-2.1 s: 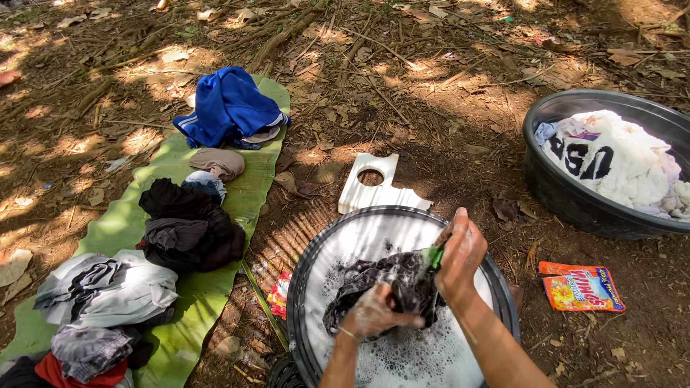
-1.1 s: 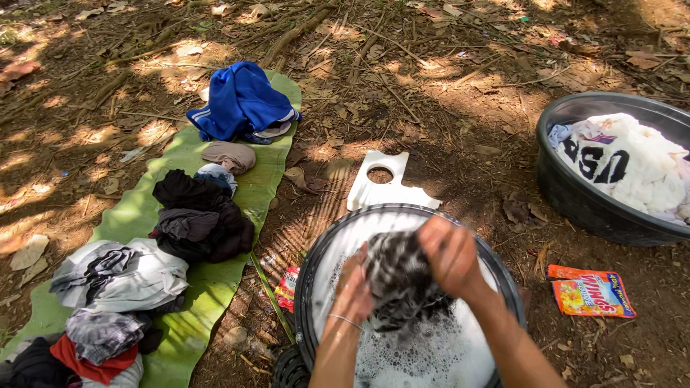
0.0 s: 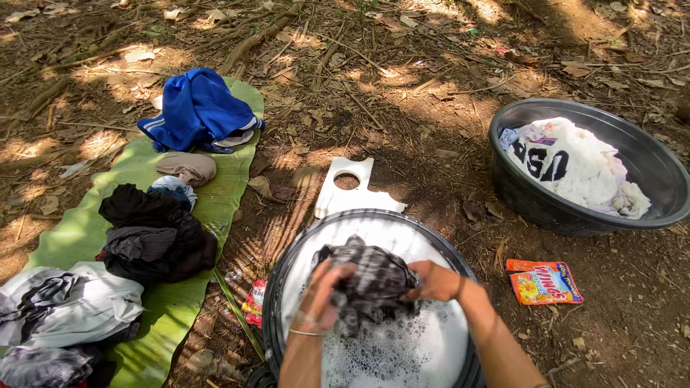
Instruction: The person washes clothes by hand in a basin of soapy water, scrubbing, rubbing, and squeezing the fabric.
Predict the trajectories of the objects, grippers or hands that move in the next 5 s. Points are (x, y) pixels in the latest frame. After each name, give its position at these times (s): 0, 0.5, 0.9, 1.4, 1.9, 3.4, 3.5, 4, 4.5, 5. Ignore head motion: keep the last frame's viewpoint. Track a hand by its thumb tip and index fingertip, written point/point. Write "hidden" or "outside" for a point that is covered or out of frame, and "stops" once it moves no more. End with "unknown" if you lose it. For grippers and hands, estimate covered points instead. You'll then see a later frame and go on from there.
black garment with green print: (369, 282) (373, 283) (374, 289) (349, 268) (362, 279) (338, 284) (351, 286) (365, 278) (358, 272) (373, 272)
left hand: (344, 268)/(340, 258) (359, 265)/(364, 269) (375, 273)/(368, 265) (315, 280)/(337, 255) (308, 261)/(321, 258) (282, 244)/(298, 244) (275, 247)/(289, 252) (370, 283)/(374, 284) (372, 282)/(370, 265) (364, 258)/(369, 264)
right hand: (405, 294)/(405, 282) (335, 306)/(337, 299) (362, 281)/(366, 285) (399, 287)/(407, 277) (398, 241)/(395, 256) (399, 293)/(402, 289) (409, 270)/(405, 275) (334, 324)/(341, 318) (399, 222)/(398, 241) (404, 202)/(401, 218)

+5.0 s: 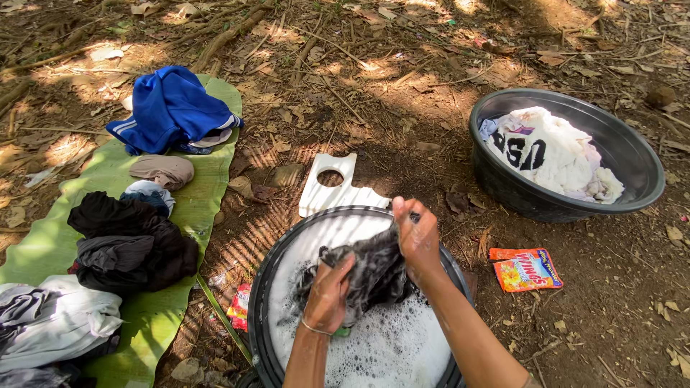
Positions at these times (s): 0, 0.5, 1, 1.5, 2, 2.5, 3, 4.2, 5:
black garment with green print: (364, 274) (358, 269) (357, 272) (356, 279) (368, 281) (352, 276) (362, 278) (349, 260) (347, 284)
left hand: (355, 259)/(359, 265) (346, 273)/(364, 252) (304, 255)/(327, 263) (346, 269)/(354, 278) (360, 313)/(344, 294) (332, 266)/(331, 268) (331, 256)/(350, 269) (341, 258)/(342, 225) (344, 278)/(361, 282)
right hand: (395, 202)/(391, 218) (368, 310)/(362, 290) (413, 216)/(401, 235) (332, 295)/(339, 303) (434, 200)/(427, 225) (364, 299)/(369, 292) (340, 293)/(344, 309) (359, 296)/(359, 283) (323, 315)/(326, 311)

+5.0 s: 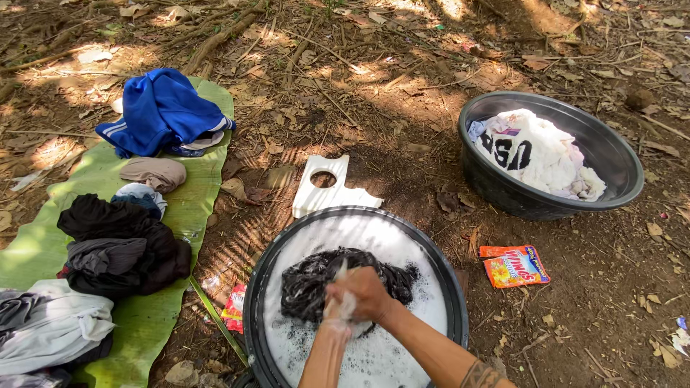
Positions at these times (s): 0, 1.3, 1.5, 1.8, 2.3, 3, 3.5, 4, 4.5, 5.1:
black garment with green print: (341, 282) (329, 272) (340, 275) (350, 280) (346, 281) (345, 256) (352, 273) (328, 282) (356, 275) (328, 256)
left hand: (338, 277)/(354, 281) (287, 245)/(302, 234) (267, 240)/(286, 236) (329, 272)/(349, 278) (321, 253)/(340, 259) (338, 250)/(344, 276) (302, 258)/(321, 270) (344, 265)/(351, 275) (349, 273)/(360, 263) (269, 234)/(279, 235)
right hand: (318, 312)/(320, 309) (369, 295)/(364, 288) (382, 258)/(374, 257) (325, 302)/(336, 291) (358, 231)/(363, 251) (356, 311)/(357, 280) (391, 241)/(377, 240) (326, 294)/(336, 291) (375, 217)/(382, 227) (363, 285)/(370, 280)

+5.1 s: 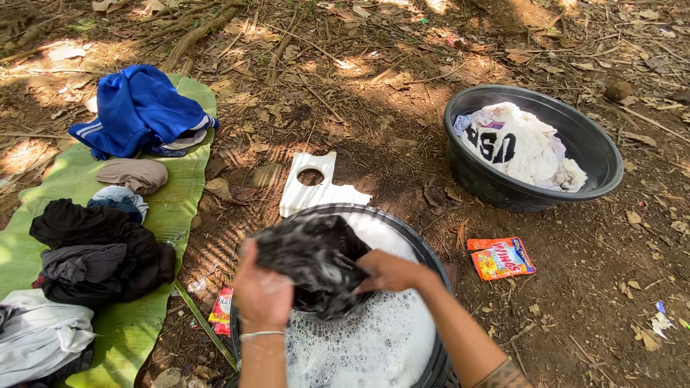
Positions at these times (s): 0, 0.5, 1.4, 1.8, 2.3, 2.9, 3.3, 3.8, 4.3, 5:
black garment with green print: (317, 263) (338, 277) (315, 278) (325, 268) (329, 273) (320, 280) (344, 280) (336, 283) (338, 280) (356, 280)
left hand: (254, 243)/(265, 244) (333, 270)/(348, 276) (341, 271)/(344, 268) (319, 251)/(317, 247) (309, 271)/(331, 282) (323, 273)/(340, 294) (311, 288)/(302, 272) (336, 290)/(343, 289) (321, 287)/(324, 287) (306, 273)/(308, 268)
right hand: (354, 290)/(361, 285) (302, 319)/(315, 300) (346, 232)/(346, 247) (338, 297)/(334, 281) (354, 249)/(344, 255) (321, 272)/(335, 290) (379, 258)/(378, 248) (299, 337)/(313, 329) (362, 244)/(366, 258) (369, 257)/(362, 252)

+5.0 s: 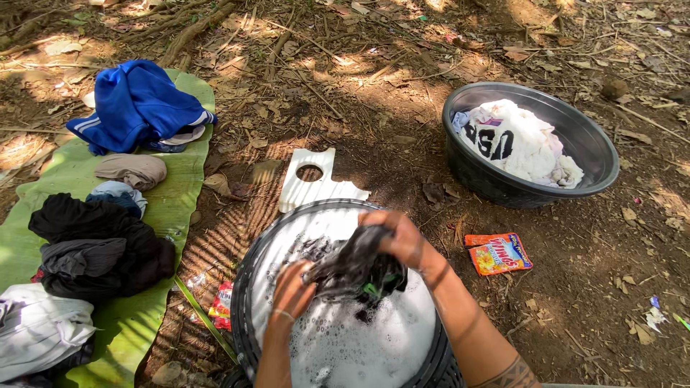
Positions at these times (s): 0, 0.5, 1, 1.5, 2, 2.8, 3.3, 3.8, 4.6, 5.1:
black garment with green print: (356, 272) (348, 277) (342, 278) (349, 269) (356, 275) (351, 284) (350, 278) (354, 289) (353, 277) (362, 298)
left hand: (306, 266)/(308, 262) (322, 275)/(322, 267) (318, 270)/(317, 271) (306, 268)/(322, 273) (325, 276)/(341, 283) (328, 284)/(316, 273) (300, 273)/(332, 282) (326, 275)/(333, 290) (331, 279)/(338, 277) (322, 279)/(331, 280)
right hand: (368, 248)/(361, 244) (300, 323)/(305, 312) (350, 251)/(351, 240) (350, 234)/(344, 233) (298, 335)/(304, 324) (354, 270)/(367, 266) (303, 326)/(305, 317) (322, 275)/(330, 282) (338, 257)/(330, 235) (295, 316)/(309, 318)

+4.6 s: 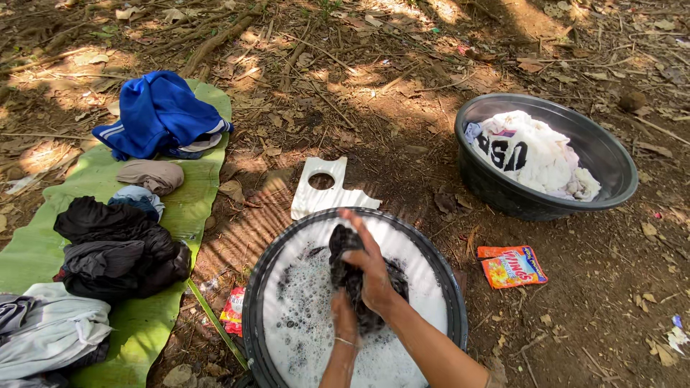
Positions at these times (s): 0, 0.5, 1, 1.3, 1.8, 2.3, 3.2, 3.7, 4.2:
black garment with green print: (362, 280) (371, 302) (381, 297) (371, 305) (348, 301) (358, 308) (362, 313) (351, 318) (351, 301)
left hand: (340, 283)/(347, 281) (331, 283)/(340, 284) (365, 295)/(357, 267) (337, 281)/(334, 273) (339, 288)/(329, 265) (326, 299)/(320, 288) (328, 323)/(293, 312) (317, 286)/(316, 286) (300, 262)/(305, 252)
right hand: (349, 259)/(341, 237) (304, 316)/(319, 319) (407, 235)/(397, 259) (378, 279)/(382, 270) (348, 275)/(338, 273) (374, 273)/(375, 259) (378, 301)/(375, 278) (355, 311)/(359, 292) (349, 269)/(352, 268)

